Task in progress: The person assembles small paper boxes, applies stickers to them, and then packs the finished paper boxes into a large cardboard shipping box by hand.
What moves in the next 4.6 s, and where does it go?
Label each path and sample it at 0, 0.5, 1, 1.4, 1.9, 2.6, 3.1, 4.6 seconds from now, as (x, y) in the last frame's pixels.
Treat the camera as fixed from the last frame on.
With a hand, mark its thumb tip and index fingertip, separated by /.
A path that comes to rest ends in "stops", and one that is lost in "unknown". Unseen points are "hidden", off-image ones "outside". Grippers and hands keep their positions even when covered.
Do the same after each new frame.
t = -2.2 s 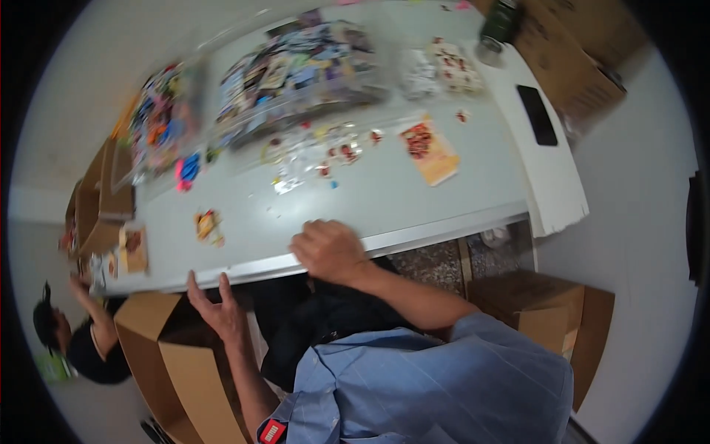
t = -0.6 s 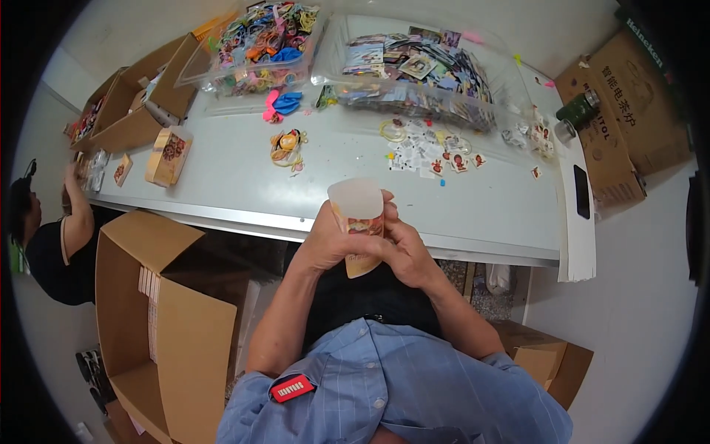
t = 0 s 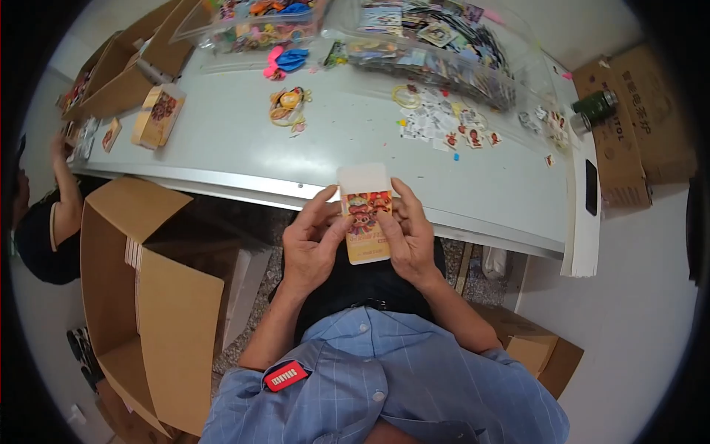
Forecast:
small orange printed paper box: (367, 219) (361, 272) (363, 279) (362, 275) (365, 281) (366, 240) (357, 134) (372, 135)
left hand: (347, 221)/(334, 186) (346, 263)/(348, 255) (350, 271)/(352, 259) (347, 264)/(351, 256) (351, 275)/(356, 265) (360, 281)/(363, 278) (354, 150)/(346, 125) (361, 141)/(359, 119)
right hand: (383, 215)/(390, 180) (367, 255)/(373, 253) (375, 266)/(371, 258) (370, 258)/(363, 252) (374, 267)/(366, 261) (398, 242)/(403, 183) (447, 73)/(456, 49) (398, 80)/(389, 72)

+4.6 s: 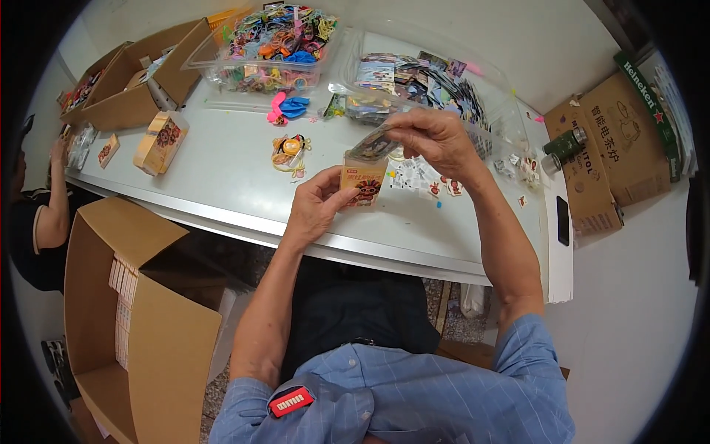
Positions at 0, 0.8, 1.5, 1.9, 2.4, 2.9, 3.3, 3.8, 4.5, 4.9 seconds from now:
red cartoon sticker: (472, 184) (472, 184) (472, 184) (476, 182) (397, 160) hidden hidden hidden hidden hidden
right hand: (394, 135)/(386, 127) (414, 170)/(412, 157) (477, 181)/(480, 170) (476, 189)/(481, 186) (403, 169)/(402, 161) (461, 168)/(459, 164) (438, 199)/(439, 185) (457, 199)/(455, 193) (435, 193)/(439, 180) (430, 196)/(431, 190)

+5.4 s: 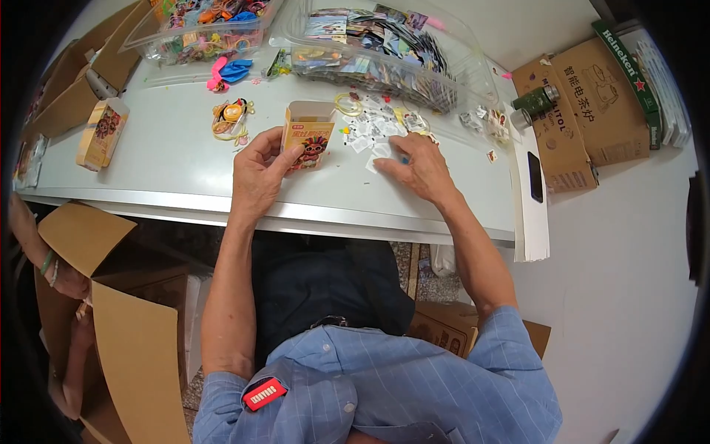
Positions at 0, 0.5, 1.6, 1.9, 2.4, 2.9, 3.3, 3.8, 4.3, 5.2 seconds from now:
small orange printed paper box: (308, 138) (314, 137) (181, 130) (188, 127) (216, 126) (220, 126) (225, 126) stops
small white sticker: (374, 164) (390, 147) hidden hidden hidden hidden hidden hidden hidden hidden
round yellow toy: (232, 112) (232, 112) (232, 112) (240, 112) (253, 71) (244, 66) (224, 86) hidden hidden hidden
left hand: (299, 147)/(295, 130) (303, 146)/(299, 130) (181, 143)/(172, 138) (187, 137)/(180, 134) (210, 142)/(201, 131) (216, 141)/(207, 129) (219, 142)/(212, 129) stops
right hand: (385, 162)/(395, 146) (393, 148)/(394, 147) (248, 107)/(248, 94) (241, 118)/(238, 104) (256, 70)/(250, 67) (251, 60)/(245, 58) (229, 84)/(228, 74) (229, 102)/(225, 93) (247, 120)/(248, 105) (251, 111)/(256, 100)

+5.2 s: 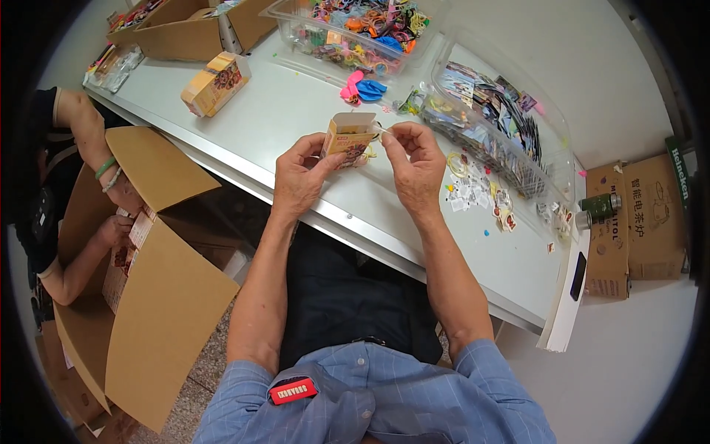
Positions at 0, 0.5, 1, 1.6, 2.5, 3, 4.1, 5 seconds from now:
small orange printed paper box: (349, 141) (349, 147) (394, 195) (390, 194) (387, 190) (387, 185) (392, 190) (400, 212)
black cord bracelet: (374, 130) (374, 130) (374, 130) (374, 130) (421, 142) hidden (431, 145) (431, 145)
left hand: (342, 156)/(336, 139) (341, 162)/(337, 142) (375, 214)/(372, 185) (373, 212)/(368, 184) (372, 209)/(367, 180) (373, 203)/(367, 177) (369, 206)/(370, 170) (387, 209)/(390, 192)
right hand: (384, 139)/(391, 130) (365, 149)/(363, 125) (405, 204)/(405, 175) (392, 133)/(394, 123) (423, 133)/(428, 120) (408, 131)/(403, 124) (418, 170)/(406, 171) (411, 197)/(400, 192)

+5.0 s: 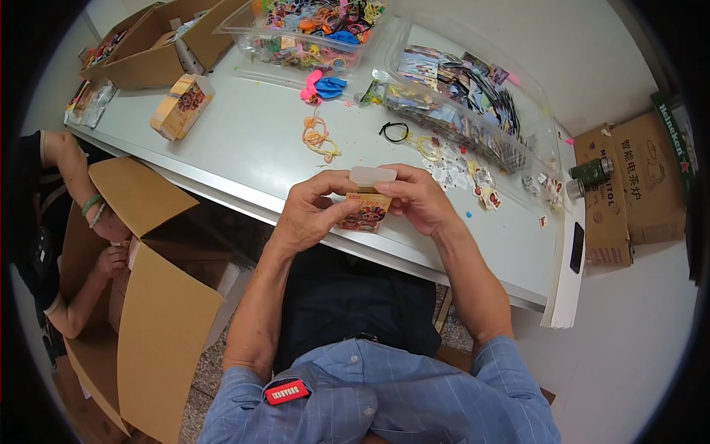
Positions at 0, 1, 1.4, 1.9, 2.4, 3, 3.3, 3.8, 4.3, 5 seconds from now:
small orange printed paper box: (365, 205) (366, 205) (366, 208) (370, 212) (373, 212) (276, 120) (235, 104) stops
stack of flat orange box blanks: (182, 107) (182, 107) (182, 107) (182, 107) (182, 107) (182, 107) (182, 107) (182, 107) (182, 107) (181, 86)
left hand: (355, 204)/(356, 186) (358, 205)/(365, 193) (360, 198)/(364, 187) (366, 195)/(368, 188) (365, 208)/(371, 191) (316, 225)/(289, 204) (329, 226)/(315, 208) (328, 177)/(323, 173) (300, 170)/(297, 167) (196, 74)/(166, 57)
right hand: (378, 189)/(368, 185) (383, 210)/(381, 196) (385, 201)/(381, 192) (390, 196)/(386, 191) (386, 213)/(384, 198) (301, 102)/(306, 100) (356, 180)/(357, 166) (463, 228)/(459, 228) (446, 222)/(442, 220) (466, 226)/(460, 225)

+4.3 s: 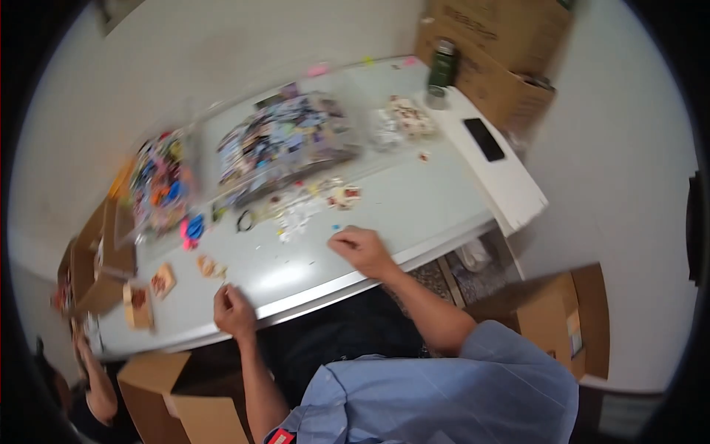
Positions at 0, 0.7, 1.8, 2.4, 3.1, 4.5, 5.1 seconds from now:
stack of flat orange box blanks: (138, 304) (131, 291) (142, 301) (141, 292) (117, 324) (227, 306) (251, 333)
left hand: (228, 287)/(227, 285) (133, 278)/(110, 281) (184, 289)/(167, 282) (144, 294)/(130, 290) (105, 331)/(113, 330) (206, 307)/(218, 298) (221, 336)/(231, 313)
right hand: (334, 245)/(334, 244) (359, 230)/(356, 232) (370, 234)/(368, 237) (370, 234)/(369, 238) (356, 234)/(351, 229) (270, 288)/(273, 290) (353, 213)/(356, 212)

